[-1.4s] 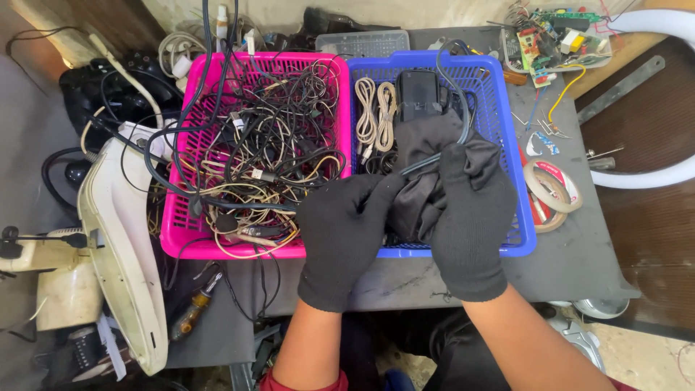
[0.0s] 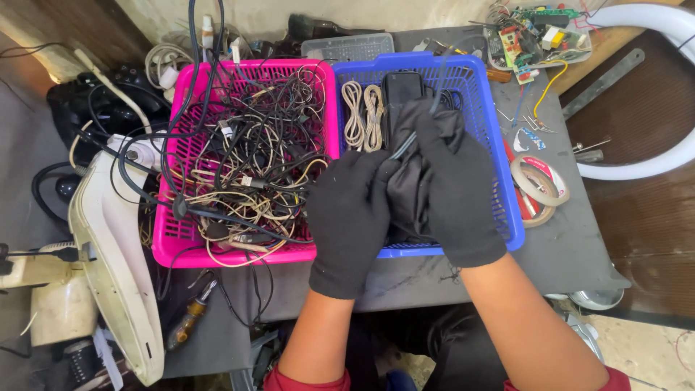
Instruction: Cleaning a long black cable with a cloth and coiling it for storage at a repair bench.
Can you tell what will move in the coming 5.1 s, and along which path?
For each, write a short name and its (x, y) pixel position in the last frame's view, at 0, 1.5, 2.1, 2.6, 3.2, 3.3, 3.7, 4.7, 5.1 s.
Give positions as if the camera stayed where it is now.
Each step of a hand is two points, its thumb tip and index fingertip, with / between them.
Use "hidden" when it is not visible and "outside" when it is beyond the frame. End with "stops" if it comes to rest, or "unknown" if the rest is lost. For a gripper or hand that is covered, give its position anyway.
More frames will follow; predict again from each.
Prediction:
long black cable: (402, 149) (389, 144) (378, 145) (367, 158) (372, 161) (375, 160) (383, 155) (373, 162) (374, 163)
dark grey cloth: (418, 172) (421, 178) (394, 185) (392, 179) (401, 180) (405, 177) (423, 171) (395, 177) (406, 177)
left hand: (391, 164)/(388, 159) (365, 150)/(358, 151) (361, 154)/(363, 156) (367, 156)/(370, 176) (371, 155)/(364, 189) (373, 156)/(366, 190) (369, 156)/(366, 189) (371, 157)/(370, 188) (372, 159)/(373, 190)
right hand: (411, 118)/(424, 117) (434, 103)/(432, 106) (382, 133)/(397, 177) (385, 144)/(390, 156) (412, 144)/(408, 143) (411, 150)/(412, 140) (408, 145)/(413, 151) (396, 154)/(391, 152) (418, 132)/(425, 118)

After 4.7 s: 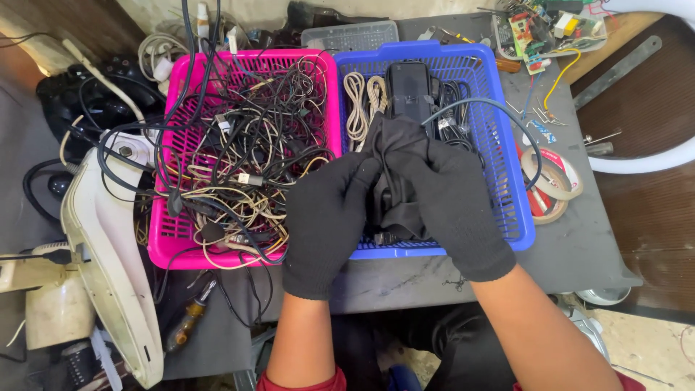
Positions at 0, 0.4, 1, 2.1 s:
long black cable: (376, 159) (377, 160) (391, 149) (384, 174)
dark grey cloth: (399, 174) (410, 173) (427, 166) (414, 171)
left hand: (375, 155)/(373, 187) (376, 156)/(376, 188) (381, 158)/(376, 154) (361, 194)/(363, 222)
right hand: (400, 150)/(395, 148) (423, 126)/(430, 111) (440, 124)/(438, 113) (434, 134)/(424, 133)

